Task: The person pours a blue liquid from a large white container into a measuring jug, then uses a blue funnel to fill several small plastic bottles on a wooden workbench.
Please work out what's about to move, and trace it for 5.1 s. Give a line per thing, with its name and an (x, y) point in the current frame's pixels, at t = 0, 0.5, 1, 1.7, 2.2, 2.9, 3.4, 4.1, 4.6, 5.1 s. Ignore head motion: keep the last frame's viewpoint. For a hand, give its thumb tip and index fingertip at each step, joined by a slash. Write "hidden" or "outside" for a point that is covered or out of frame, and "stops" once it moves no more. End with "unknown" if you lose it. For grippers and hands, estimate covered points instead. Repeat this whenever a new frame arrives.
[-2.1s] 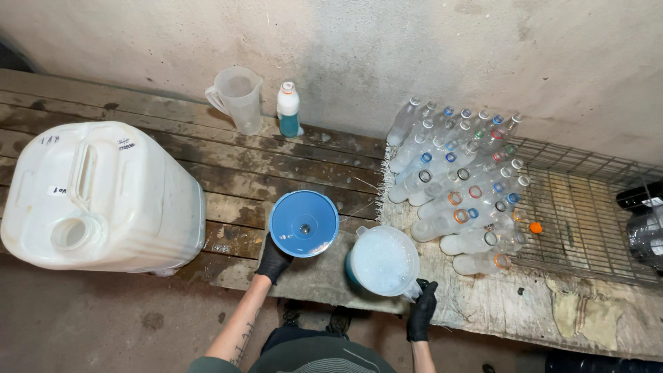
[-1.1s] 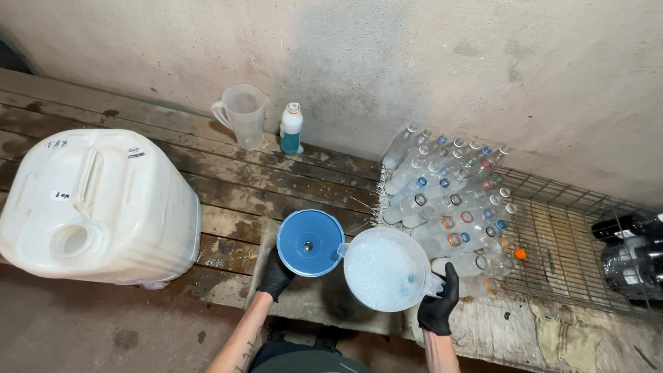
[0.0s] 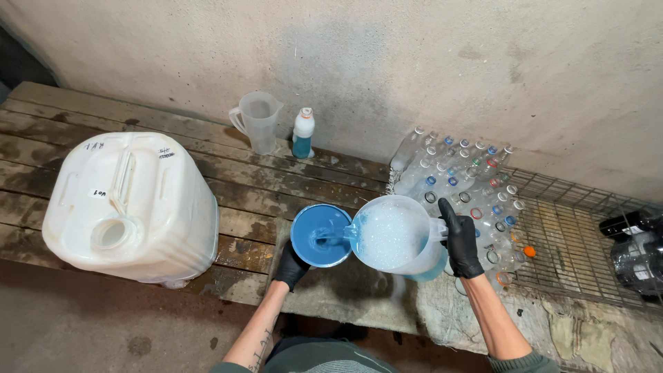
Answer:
blue funnel: (321, 235) (321, 234) (322, 232) (321, 233) (322, 232) (321, 234) (321, 234) (319, 236) (311, 239) (306, 245)
large clear measuring jug: (399, 237) (400, 239) (402, 238) (402, 238) (401, 237) (400, 236) (401, 236) (396, 243) (387, 258) (386, 274)
left hand: (319, 251)/(315, 241) (318, 248)/(315, 237) (316, 249)/(311, 235) (315, 248)/(310, 235) (316, 248)/(311, 236) (317, 248)/(311, 235) (316, 248)/(311, 235) (313, 249)/(310, 236) (308, 249)/(307, 241) (301, 255)/(298, 243)
right hand: (442, 206)/(438, 223) (442, 207)/(439, 224) (443, 206)/(441, 224) (442, 205)/(440, 224) (441, 204)/(440, 225) (435, 201)/(438, 228) (434, 202)/(437, 229) (451, 221)/(438, 240) (447, 268)/(427, 272) (437, 284)/(423, 288)

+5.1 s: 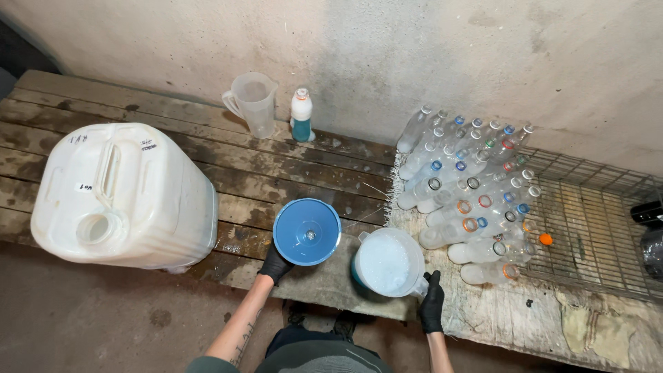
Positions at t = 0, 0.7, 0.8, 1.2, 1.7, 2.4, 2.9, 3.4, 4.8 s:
blue funnel: (307, 232) (322, 229) (344, 230) (420, 254) (411, 280) (402, 292) (397, 292) (412, 278) (307, 224)
small plastic bottle with pink ring: hidden hidden (306, 221) (329, 164) (326, 129) (324, 115) (324, 121) stops
small plastic bottle with black ring: (417, 194) (417, 194) (417, 194) (417, 194) (417, 194) (417, 194) (431, 172) (380, 200) hidden
left hand: (301, 242)/(299, 230) (308, 231)/(305, 215) (313, 224)/(316, 209) (328, 155)/(326, 155) (328, 118)/(326, 109) (349, 122)/(342, 96) (426, 198)/(438, 179) (369, 203)/(375, 189) (304, 241)/(297, 227)
right hand: (441, 275)/(427, 278) (351, 242)/(352, 232) (368, 248)/(367, 239) (431, 279)/(429, 272) (424, 302)/(428, 301) (417, 315)/(422, 315) (415, 316)/(419, 316) (424, 302)/(417, 299) (421, 259)/(421, 251)

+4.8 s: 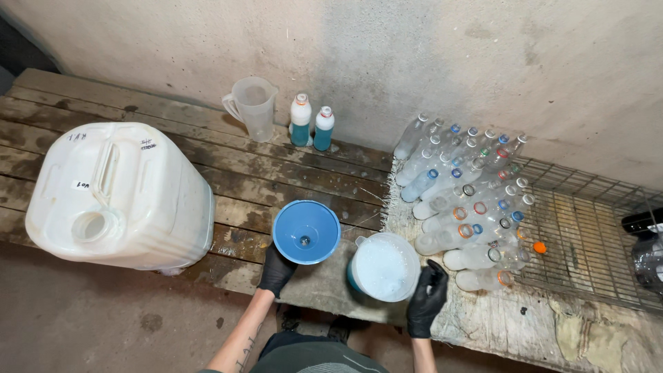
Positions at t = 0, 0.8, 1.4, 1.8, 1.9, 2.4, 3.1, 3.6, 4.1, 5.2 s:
large clear measuring jug: (383, 267) (383, 258) (376, 229) (383, 222) stops
right hand: (420, 269)/(420, 261) (441, 267)/(431, 271) (440, 199)/(433, 208) (431, 182)/(426, 199) (430, 180)/(425, 199) stops

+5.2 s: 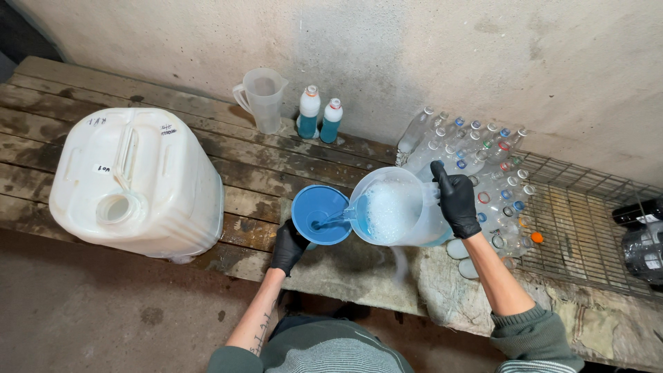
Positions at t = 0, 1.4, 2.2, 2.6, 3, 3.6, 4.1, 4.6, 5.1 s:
blue funnel: (321, 214) (321, 215) (320, 217) (319, 218) (317, 220) (325, 223) (386, 236) (421, 286) (417, 288)
large clear measuring jug: (399, 207) (396, 208) (395, 224) (392, 246) (394, 258) (406, 248) stops
small plastic bottle with black ring: hidden hidden hidden hidden hidden hidden (317, 223) (352, 147) (350, 133)
left hand: (314, 229)/(307, 222) (314, 228)/(306, 223) (313, 230)/(306, 224) (310, 232)/(303, 226) (306, 235)/(305, 226) (310, 238)/(306, 226) (322, 220)/(322, 215) (347, 139)/(349, 137) (351, 118)/(353, 113)
right hand: (435, 166)/(433, 188) (430, 166)/(431, 195) (454, 203)/(438, 215) (456, 253)/(429, 255) (448, 268)/(428, 269) (345, 231)/(342, 239) (402, 253)/(393, 246) (432, 306)/(426, 306) unknown

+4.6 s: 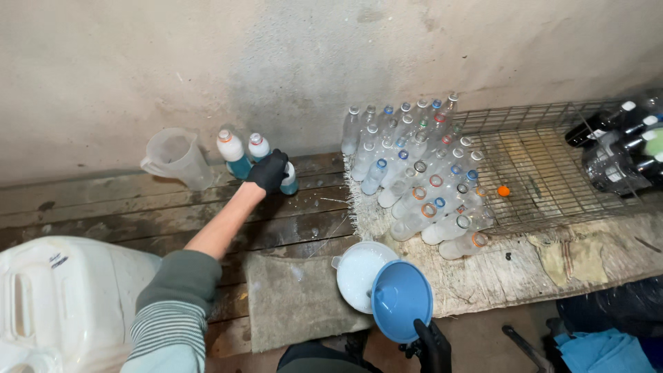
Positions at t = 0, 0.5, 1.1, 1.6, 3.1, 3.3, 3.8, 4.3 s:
blue funnel: (402, 300) (398, 304) (393, 309) (403, 318) (283, 265) (283, 261) (271, 258) (272, 259)
small plastic bottle with black ring: (288, 179) (285, 160) (281, 152) stops
left hand: (281, 171)/(283, 168) (282, 143)/(281, 136) (404, 212)/(415, 190) (397, 220)/(407, 209) (284, 283)/(273, 271) (279, 279)/(269, 276) (271, 277)/(258, 263) (272, 279)/(263, 267)

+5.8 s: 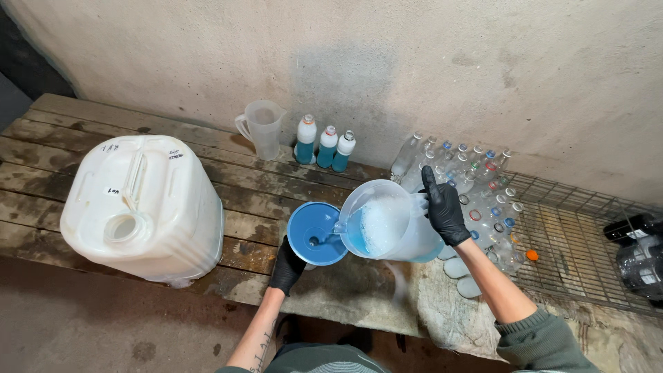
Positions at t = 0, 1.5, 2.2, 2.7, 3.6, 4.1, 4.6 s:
right hand: (425, 173)/(418, 206) (423, 175)/(421, 206) (420, 174)/(418, 202) (419, 173)/(418, 201) (416, 171)/(418, 203) (412, 174)/(412, 196) (412, 177)/(410, 196)

